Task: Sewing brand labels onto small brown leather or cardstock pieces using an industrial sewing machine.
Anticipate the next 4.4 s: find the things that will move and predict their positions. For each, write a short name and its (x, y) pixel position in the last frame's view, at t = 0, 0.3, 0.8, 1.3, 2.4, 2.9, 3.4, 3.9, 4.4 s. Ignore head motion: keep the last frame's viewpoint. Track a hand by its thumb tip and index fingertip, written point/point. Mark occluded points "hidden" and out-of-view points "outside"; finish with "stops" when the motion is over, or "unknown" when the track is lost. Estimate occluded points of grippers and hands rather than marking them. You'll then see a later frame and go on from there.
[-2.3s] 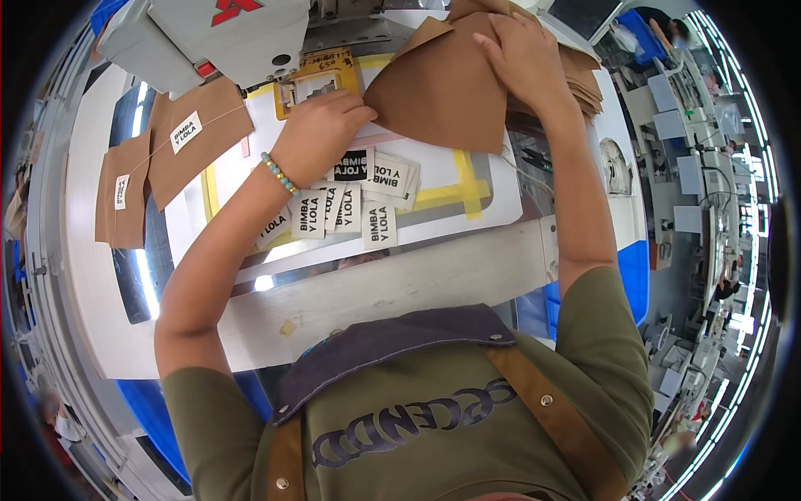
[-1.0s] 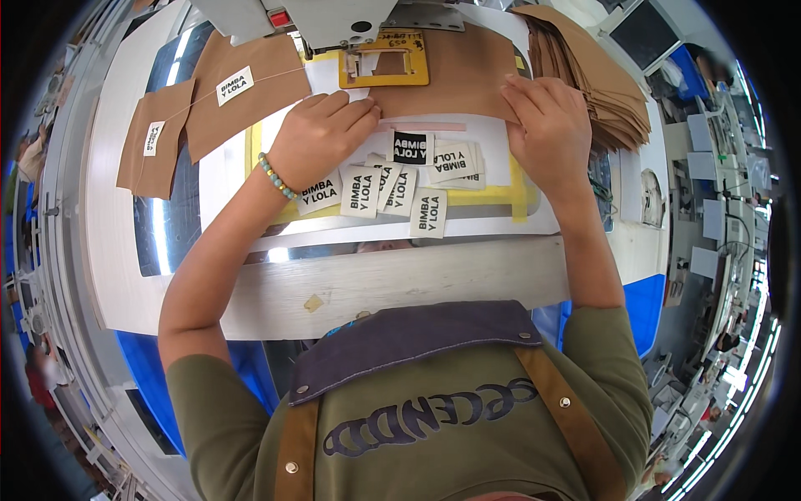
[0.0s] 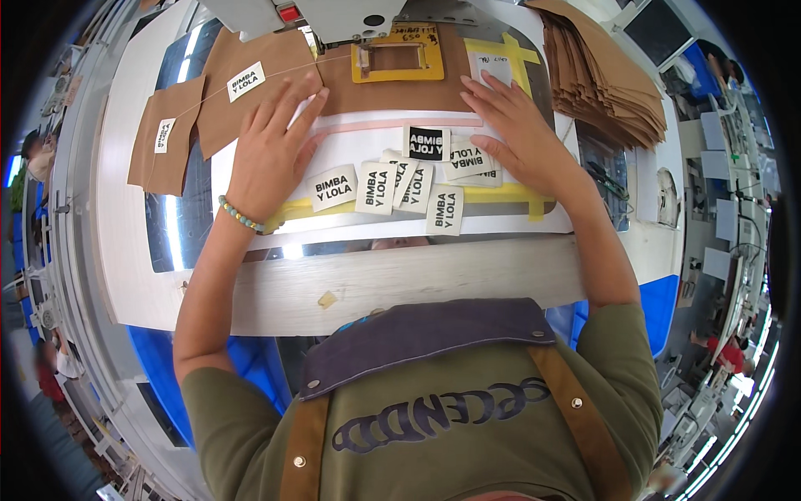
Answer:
BIMBA Y LOLA label: (425, 143) (425, 143) (425, 143) (425, 143) (425, 143) (429, 145) (418, 107) (397, 118) (381, 122)
left hand: (310, 134)/(320, 98) (286, 143)/(285, 102) (315, 160)/(328, 113) (315, 162)/(324, 113) (311, 154)/(321, 116) (336, 158)/(351, 120) (379, 144)/(390, 100) (379, 116)/(393, 111) (369, 119)/(388, 111)
right hand: (476, 138)/(468, 94) (474, 144)/(465, 98) (477, 148)/(466, 101) (475, 158)/(463, 108) (481, 155)/(466, 112) (444, 163)/(437, 148) (437, 126)/(436, 114) (438, 121)/(429, 103) (418, 128)/(405, 123)

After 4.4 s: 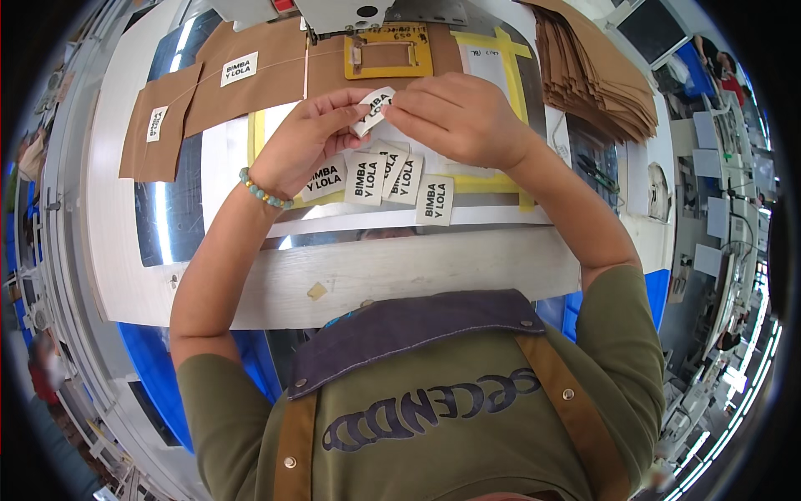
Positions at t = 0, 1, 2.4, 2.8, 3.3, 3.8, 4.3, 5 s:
BIMBA Y LOLA label: (373, 110) (384, 56) (386, 49) (397, 46) stops
left hand: (361, 109)/(380, 101) (367, 111)/(370, 63) (323, 105)/(326, 68) (325, 108)/(332, 72) (347, 104)/(354, 63) (370, 88)/(379, 61) (366, 87)/(378, 61) (368, 84)/(375, 49)
right hand: (410, 117)/(397, 112) (429, 82)/(415, 69) (401, 71)/(382, 59) (403, 82)/(386, 61) (511, 29)/(503, 20) (522, 31)/(512, 24) (513, 31)/(505, 25) (498, 48)/(487, 39)

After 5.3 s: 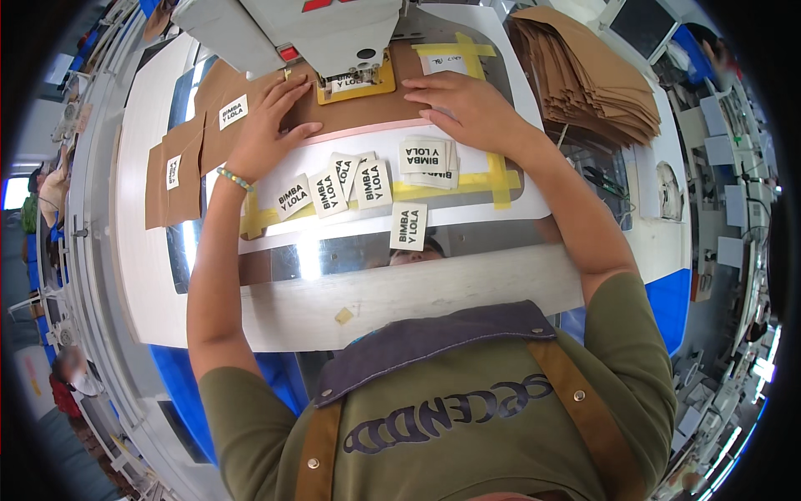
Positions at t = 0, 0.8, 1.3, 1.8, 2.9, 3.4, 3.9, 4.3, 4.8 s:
brown leather piece: (360, 93) (368, 101) (280, 113) (249, 121) stops
brown leather piece: hidden hidden hidden hidden hidden (589, 52) (583, 48) (533, 41) (430, 90)
BIMBA Y LOLA label: (352, 83) (364, 91) (276, 116) (240, 112) stops
BIMBA Y LOLA label: (408, 227) (408, 227) (408, 227) (408, 227) (427, 187) stops
left hand: (309, 122)/(302, 84) (325, 117)/(323, 96) (241, 155)/(239, 153) (275, 176)/(260, 125) (400, 231)/(405, 153) (400, 228)/(403, 161) (395, 223)/(402, 161) (388, 170)/(402, 132) (369, 148)/(372, 143)
right hand: (426, 114)/(409, 96) (423, 137)/(422, 112) (431, 148)/(425, 139) (452, 218)/(445, 198) (434, 213)/(450, 175) (615, 83)/(605, 60) (612, 78)/(597, 61) (535, 61)/(526, 46) (467, 140)/(452, 127)

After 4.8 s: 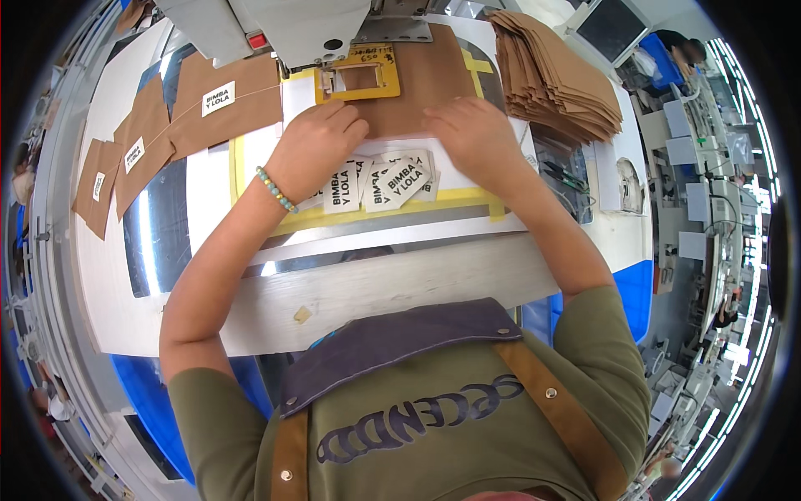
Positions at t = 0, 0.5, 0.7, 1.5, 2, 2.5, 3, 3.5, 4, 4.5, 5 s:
brown leather piece: (407, 88) (362, 93) (355, 93) (358, 101) stops
left hand: (346, 141)/(350, 136) (293, 159)/(303, 131) (300, 171)/(309, 133) (288, 171)/(293, 128) (291, 173)/(290, 127) (298, 179)/(298, 138) (276, 178)/(279, 136) (293, 200)/(306, 153) (337, 233)/(335, 147) (361, 225)/(361, 136) (335, 176)/(335, 149)
right hand: (441, 135)/(428, 123) (424, 150)/(420, 106) (417, 155)/(411, 108) (429, 164)/(417, 117) (430, 164)/(417, 119) (432, 164)/(419, 123) (531, 86)/(521, 51) (585, 39)/(593, 42) (451, 166)/(438, 107) (381, 200)/(373, 151) (398, 172)/(394, 146)

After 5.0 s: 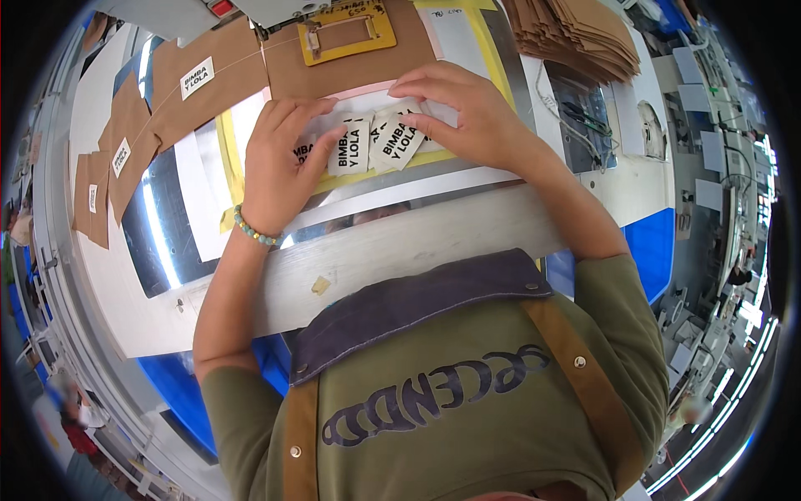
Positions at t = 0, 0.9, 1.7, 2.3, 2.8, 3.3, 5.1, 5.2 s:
BIMBA Y LOLA label: (399, 142) (387, 120) (340, 33) (341, 34) (339, 34) (339, 37) (334, 27) (334, 27)
left hand: (335, 135)/(331, 107) (345, 133)/(338, 101) (324, 86)/(327, 50) (332, 86)/(327, 47) (302, 88)/(297, 48) (299, 91)/(297, 50) (336, 70)/(340, 38) (336, 70)/(341, 38)
right hand: (405, 123)/(397, 95) (400, 119)/(400, 107) (347, 25)/(348, 22) (382, 34)/(370, 33) (378, 46)/(337, 43) (373, 46)/(337, 46) outside outside

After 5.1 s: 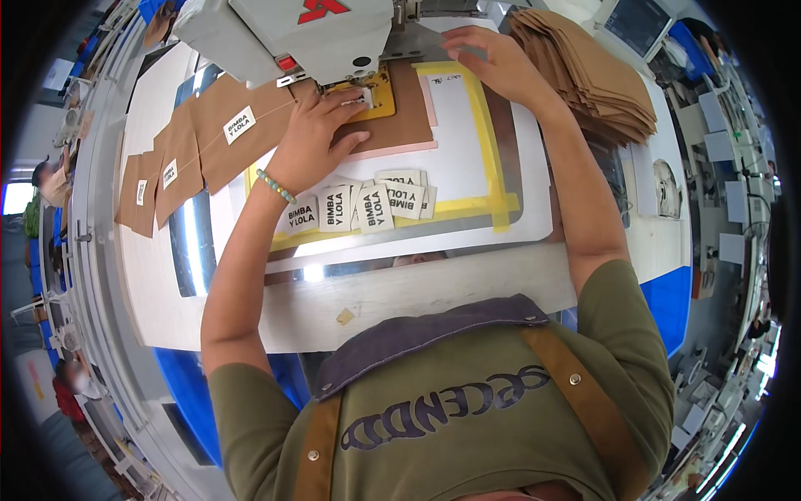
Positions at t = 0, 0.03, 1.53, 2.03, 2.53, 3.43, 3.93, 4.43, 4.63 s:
brown leather piece: (368, 113) (368, 113) (368, 113) (372, 117) (327, 131) (250, 137) stops
brown leather piece: hidden hidden hidden hidden hidden (595, 66) (481, 90) (415, 107) (399, 111)
BIMBA Y LOLA label: (355, 99) (355, 99) (355, 99) (371, 102) (316, 133) (241, 134) stops
left hand: (356, 134)/(362, 106) (356, 134)/(362, 106) (302, 143)/(297, 98) (323, 149)/(320, 107) (259, 167)/(264, 162) (324, 241)/(328, 196) (371, 187)/(377, 149) (347, 161)/(353, 152) (328, 166)/(335, 158)
right hand: (456, 54)/(447, 44) (455, 55)/(447, 45) (415, 124)/(408, 95) (431, 143)/(431, 119) (425, 149)/(425, 142) (606, 74)/(606, 64) (445, 137)/(431, 132) (463, 148)/(448, 139) (468, 131)/(449, 120)

